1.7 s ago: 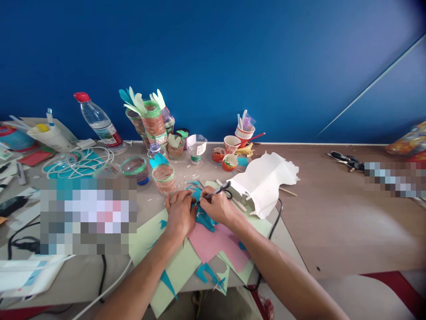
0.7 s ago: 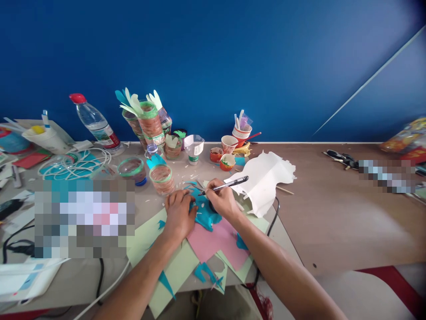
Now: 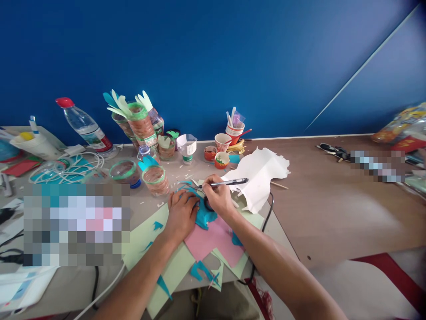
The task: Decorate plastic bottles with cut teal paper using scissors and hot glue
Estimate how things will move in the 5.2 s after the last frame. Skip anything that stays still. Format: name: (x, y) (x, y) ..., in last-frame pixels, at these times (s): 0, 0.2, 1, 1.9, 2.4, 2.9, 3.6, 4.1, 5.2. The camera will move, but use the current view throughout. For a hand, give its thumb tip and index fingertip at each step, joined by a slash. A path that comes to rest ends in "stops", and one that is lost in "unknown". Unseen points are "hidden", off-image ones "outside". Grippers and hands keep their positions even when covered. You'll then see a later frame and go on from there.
black and clear pen: (225, 183) (224, 183) (224, 183) (225, 183) (221, 181) (211, 186) (209, 187) (209, 187) (212, 191)
left hand: (196, 205)/(200, 201) (196, 205)/(199, 201) (194, 204)/(196, 205) (192, 202)/(195, 204) (187, 199)/(191, 200) (191, 206)/(194, 205) (191, 207)/(194, 204) (191, 207)/(194, 205) (188, 201)/(190, 198)
right hand: (205, 184)/(205, 188) (205, 184)/(205, 188) (206, 184)/(205, 188) (206, 183)/(205, 187) (207, 188)/(206, 190) (201, 196)/(201, 197) (200, 198)/(199, 200) (200, 197)/(199, 200) (201, 186)/(195, 182)

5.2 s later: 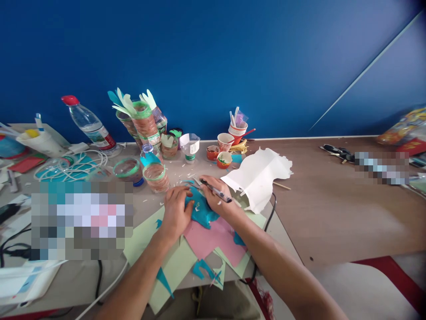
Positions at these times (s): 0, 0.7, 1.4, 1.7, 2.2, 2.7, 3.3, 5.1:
black and clear pen: (215, 190) (211, 216) stops
left hand: (190, 200)/(193, 197) (187, 197)/(190, 196) (191, 203)/(193, 198) (190, 203)/(192, 199) (190, 204)/(192, 202) (190, 205)/(192, 203) (186, 197)/(189, 197) (183, 192)/(190, 193)
right hand: (203, 185)/(198, 181) (206, 193)/(198, 194) (208, 178)/(205, 183) (210, 178)/(205, 181) (206, 180)/(203, 179) (206, 180)/(202, 180) (204, 176)/(198, 186) unknown

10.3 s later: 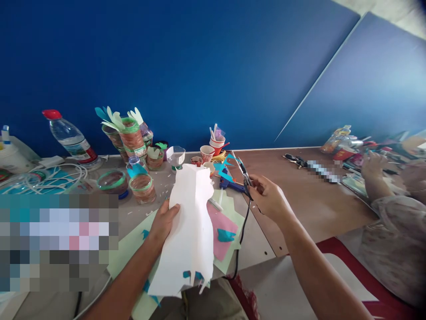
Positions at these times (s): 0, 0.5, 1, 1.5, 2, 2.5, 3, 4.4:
black and clear pen: (244, 171) (243, 170) (237, 171) (205, 198) (200, 209) (199, 213) (200, 213) (199, 216)
black-handled scissors: (246, 177) (245, 176) (236, 177) (204, 201) (200, 211) (201, 217) stops
large white paper sheet with cut edges: (188, 229) (191, 237) (193, 241) (199, 252) (204, 254) stops
jagged teal paper strip: (224, 167) (226, 167) (220, 167) (178, 197) (174, 202) hidden hidden hidden
left hand: (181, 203)/(180, 198) (185, 205)/(185, 194) (182, 212)/(176, 204) (187, 229)/(180, 221) (191, 227)/(188, 215) (173, 208)/(178, 196) outside/(176, 307) (160, 231)/(176, 219)
right hand: (249, 188)/(244, 180) (248, 187)/(243, 179) (239, 186)/(234, 177) (211, 209)/(204, 202) (208, 218)/(204, 214) (208, 224)/(203, 215) stops

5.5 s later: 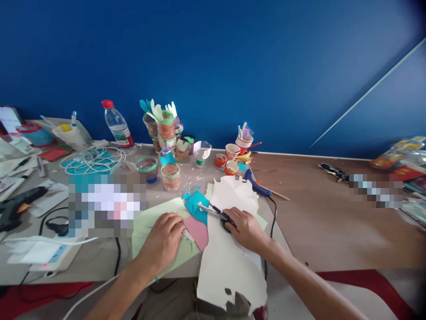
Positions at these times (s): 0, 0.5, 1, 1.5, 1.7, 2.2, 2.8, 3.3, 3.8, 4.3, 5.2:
black and clear pen: (221, 214) (229, 202) (238, 213) (238, 213) (238, 213) (238, 213) hidden hidden hidden hidden hidden
black-handled scissors: (221, 216) (228, 204) (234, 207) stops
light green paper sheet: (163, 237) (163, 239) (165, 244) (163, 251) (170, 243) stops
left hand: (180, 229)/(187, 229) (196, 206)/(199, 203) (175, 205)/(179, 197) (170, 208)/(173, 199) (174, 204)/(180, 195) (189, 207)/(194, 206) (191, 198)/(197, 197) (200, 191)/(200, 185) (196, 190)/(199, 188) (197, 201)/(199, 200) (197, 198)/(199, 199)
right hand: (229, 222)/(223, 214) (233, 211)/(231, 206) (194, 207)/(196, 203) (192, 202)/(193, 207) (197, 189)/(195, 195) (202, 203)/(201, 202) (203, 191)/(201, 195) (207, 182)/(208, 186) (205, 187)/(201, 185) (206, 188)/(200, 190) (207, 188)/(200, 189)

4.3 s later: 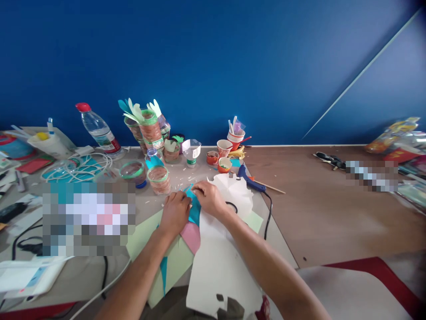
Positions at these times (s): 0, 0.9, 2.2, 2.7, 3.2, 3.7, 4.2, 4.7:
twine-wrapped cut plastic bottle with teal leaves: (159, 180) (159, 180) (159, 180) (159, 180) (171, 183) (185, 187) (176, 185) (174, 185)
left hand: (189, 204)/(191, 202) (189, 201)/(191, 201) (167, 189)/(159, 185) (167, 186)/(148, 177) unknown
right hand: (196, 190)/(190, 193) (198, 190)/(191, 191) (196, 186)/(192, 190) (195, 188)/(192, 190) (196, 186)/(193, 188) (198, 184)/(197, 186) (194, 190)/(193, 193) (193, 201)/(190, 206)

